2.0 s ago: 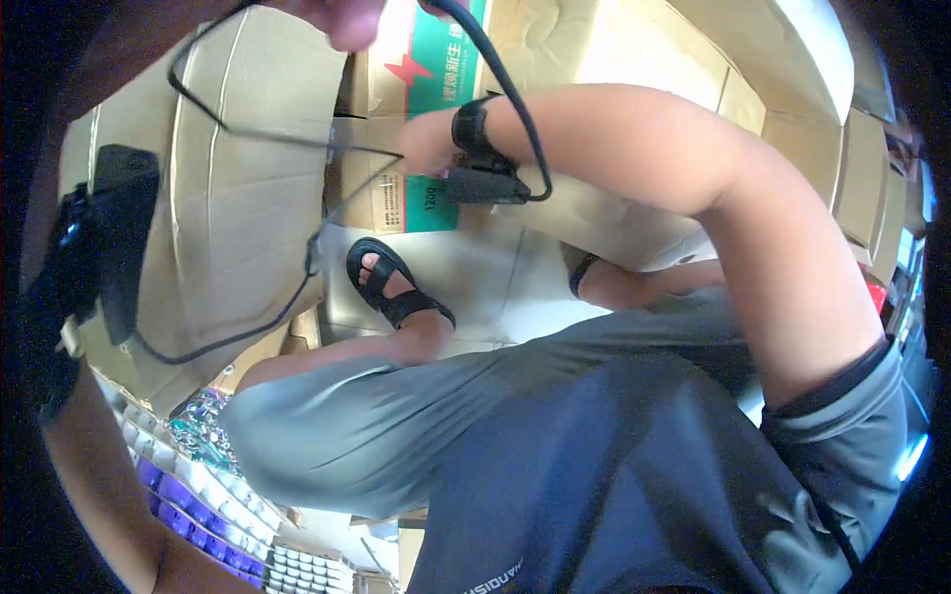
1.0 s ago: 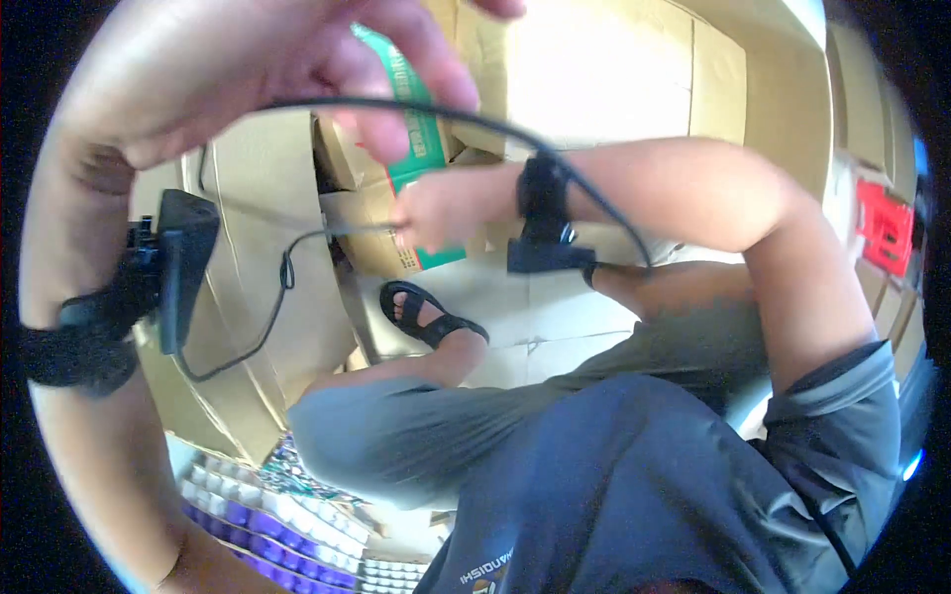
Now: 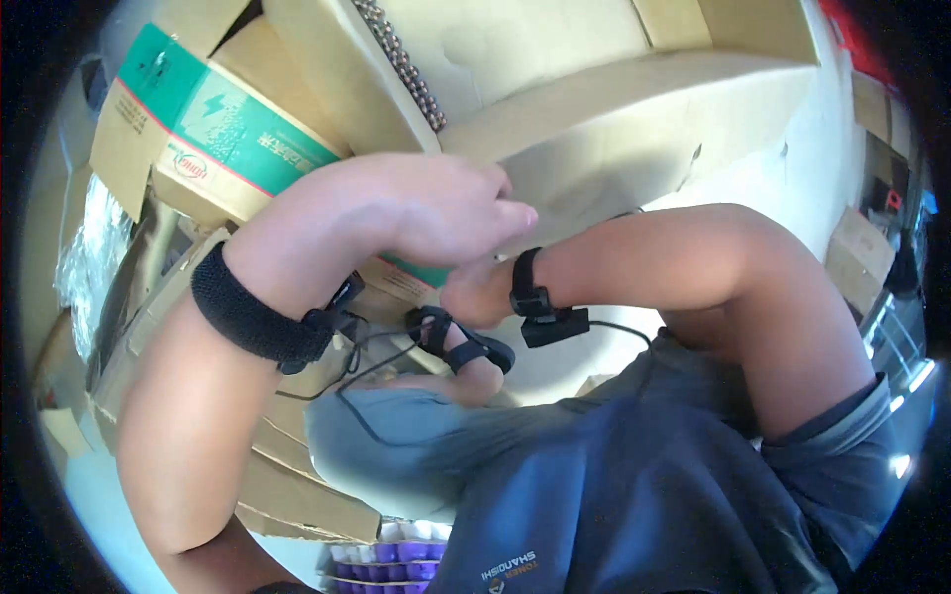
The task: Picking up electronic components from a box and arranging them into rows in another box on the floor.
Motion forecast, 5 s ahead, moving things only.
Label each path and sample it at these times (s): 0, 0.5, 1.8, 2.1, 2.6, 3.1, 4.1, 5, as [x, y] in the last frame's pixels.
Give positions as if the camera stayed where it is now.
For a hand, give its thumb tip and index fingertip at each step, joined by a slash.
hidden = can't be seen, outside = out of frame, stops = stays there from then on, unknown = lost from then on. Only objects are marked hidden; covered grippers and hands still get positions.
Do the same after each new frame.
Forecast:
small round motor component: hidden hidden hidden hidden hidden hidden [309, 26] [344, 30]
left hand: [532, 232]/[491, 195] [463, 180]/[448, 146] [489, 239]/[489, 231] [485, 269]/[488, 231] [167, 456]/[157, 444] [200, 401]/[194, 389] [177, 371]/[111, 327] [175, 418]/[116, 430]
right hand: [462, 310]/[465, 308] [539, 303]/[534, 301] [337, 77]/[330, 78] [392, 109]/[389, 109] [399, 159]/[393, 165] [388, 162]/[343, 202] [316, 32]/[303, 34] [358, 29]/[354, 27]

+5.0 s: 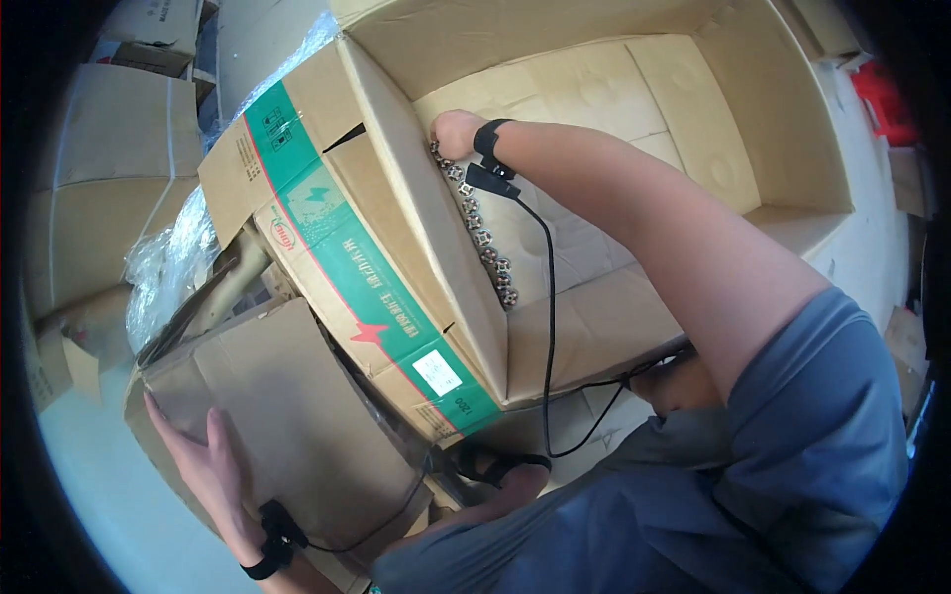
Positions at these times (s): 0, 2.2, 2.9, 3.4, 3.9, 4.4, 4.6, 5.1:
left hand: [206, 415]/[147, 392] [191, 408]/[145, 394] [190, 408]/[141, 391] [192, 403]/[142, 387] [142, 457]/[136, 438] [260, 470]/[248, 459] [258, 479]/[249, 471] [271, 488]/[263, 482]
right hand: [447, 149]/[444, 145] [503, 247]/[511, 253] [502, 268]/[512, 273] [529, 293]/[532, 295] [533, 238]/[539, 245] [512, 241]/[506, 240] [512, 240]/[503, 236] [504, 238]/[491, 229]

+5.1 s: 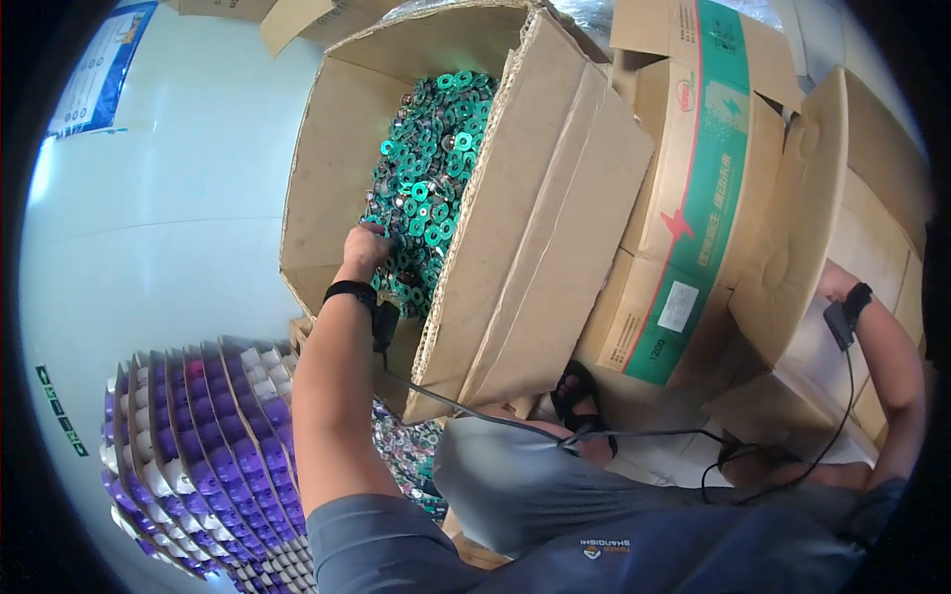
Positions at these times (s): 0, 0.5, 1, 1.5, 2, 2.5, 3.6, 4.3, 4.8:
small round motor component: hidden hidden hidden [533, 73] [859, 183] [820, 157] hidden [797, 148] hidden
small round motor component: hidden hidden hidden [478, 44] [837, 162] [842, 225] [852, 222] [812, 170] [795, 152]
left hand: [389, 244]/[383, 233] [406, 253]/[393, 234] [411, 248]/[396, 229] [491, 68]/[514, 48] [842, 173]/[834, 165] [848, 240]/[844, 223] [856, 226]/[853, 239] [841, 192]/[834, 211] [847, 202]/[840, 221]
right hand: [786, 275]/[779, 260] [801, 276]/[793, 271] [812, 282]/[805, 277] [894, 175]/[885, 160] [845, 192]/[847, 172] [817, 165]/[818, 161] [880, 239]/[863, 198] [799, 138]/[801, 147] [802, 163]/[797, 154]

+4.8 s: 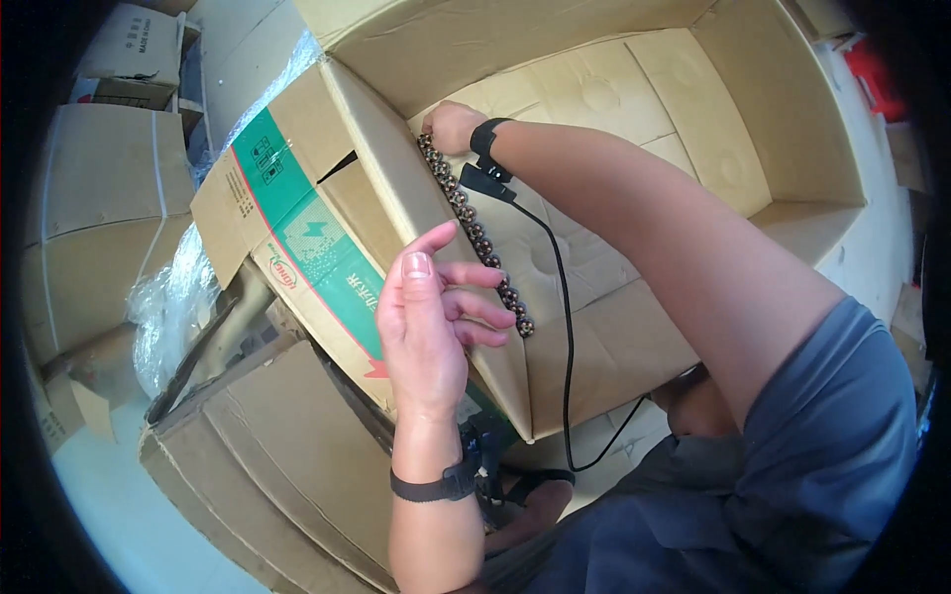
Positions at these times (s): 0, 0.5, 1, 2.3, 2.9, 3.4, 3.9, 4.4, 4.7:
left hand: [405, 252]/[449, 235] outside unknown
right hand: [438, 139]/[430, 135] [483, 109]/[466, 101] [470, 115]/[450, 104] [509, 120]/[506, 120] [513, 122]/[512, 121] [510, 125]/[507, 123] [515, 124]/[516, 123] stops

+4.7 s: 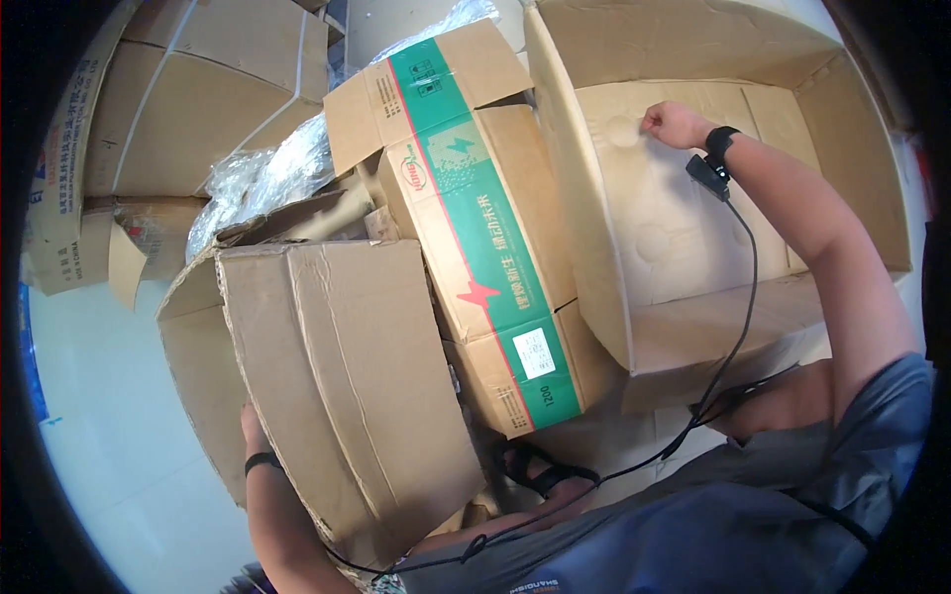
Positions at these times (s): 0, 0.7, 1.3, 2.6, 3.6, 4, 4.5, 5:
round metal component with green board: hidden hidden hidden [196, 399] [579, 206] [593, 215] [576, 211] [562, 212]
small dark motor component: hidden hidden hidden hidden hidden [553, 254] [538, 238] [524, 237]
left hand: [255, 397]/[269, 396] [250, 400]/[266, 396] [254, 381]/[266, 376] [208, 412]/[186, 390] [563, 222]/[567, 191] [562, 212]/[568, 209] [584, 236]/[573, 222] [571, 239]/[560, 227]
right hand: [651, 129]/[649, 130] [650, 131]/[648, 132] [653, 131]/[652, 133] [697, 85]/[694, 82] [619, 217]/[582, 193] [625, 236]/[576, 202] [613, 229]/[578, 198] [604, 221]/[570, 192]

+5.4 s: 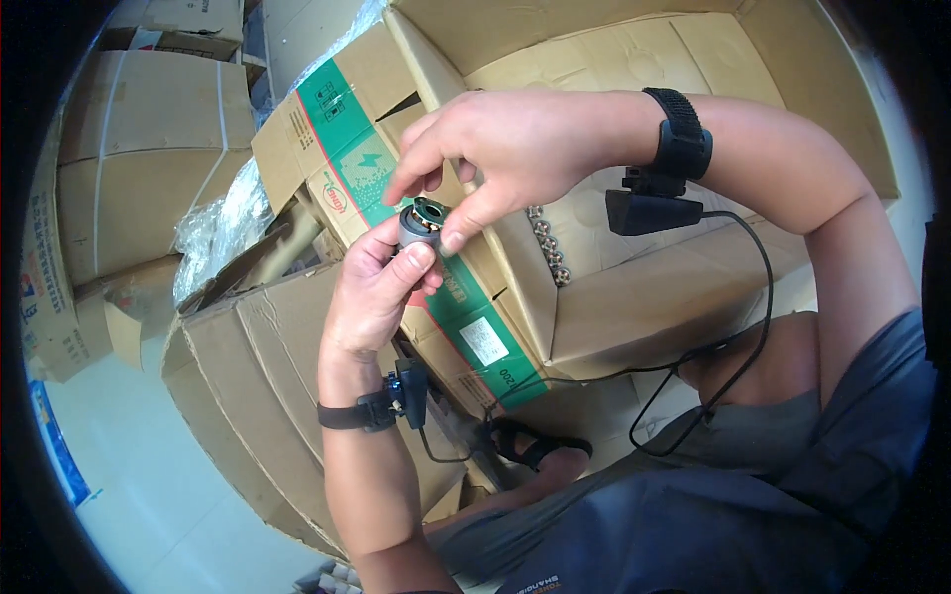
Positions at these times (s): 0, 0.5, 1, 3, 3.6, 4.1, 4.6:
round metal component with green board: [422, 223] [431, 228] [426, 226] [443, 221] [441, 229] outside hidden
small dark motor component: hidden hidden hidden [435, 272] [391, 257] [360, 247] [354, 230]
left hand: [428, 246]/[436, 236] [434, 241]/[452, 237] [431, 239]/[449, 236] [418, 221]/[445, 240] [442, 241]/[449, 257] [319, 219]/[360, 209] [319, 200]/[353, 184]
right hand: [452, 232]/[414, 203] [457, 241]/[434, 218] [455, 236]/[437, 214] [463, 246]/[433, 210] [470, 260]/[441, 230] outside unknown

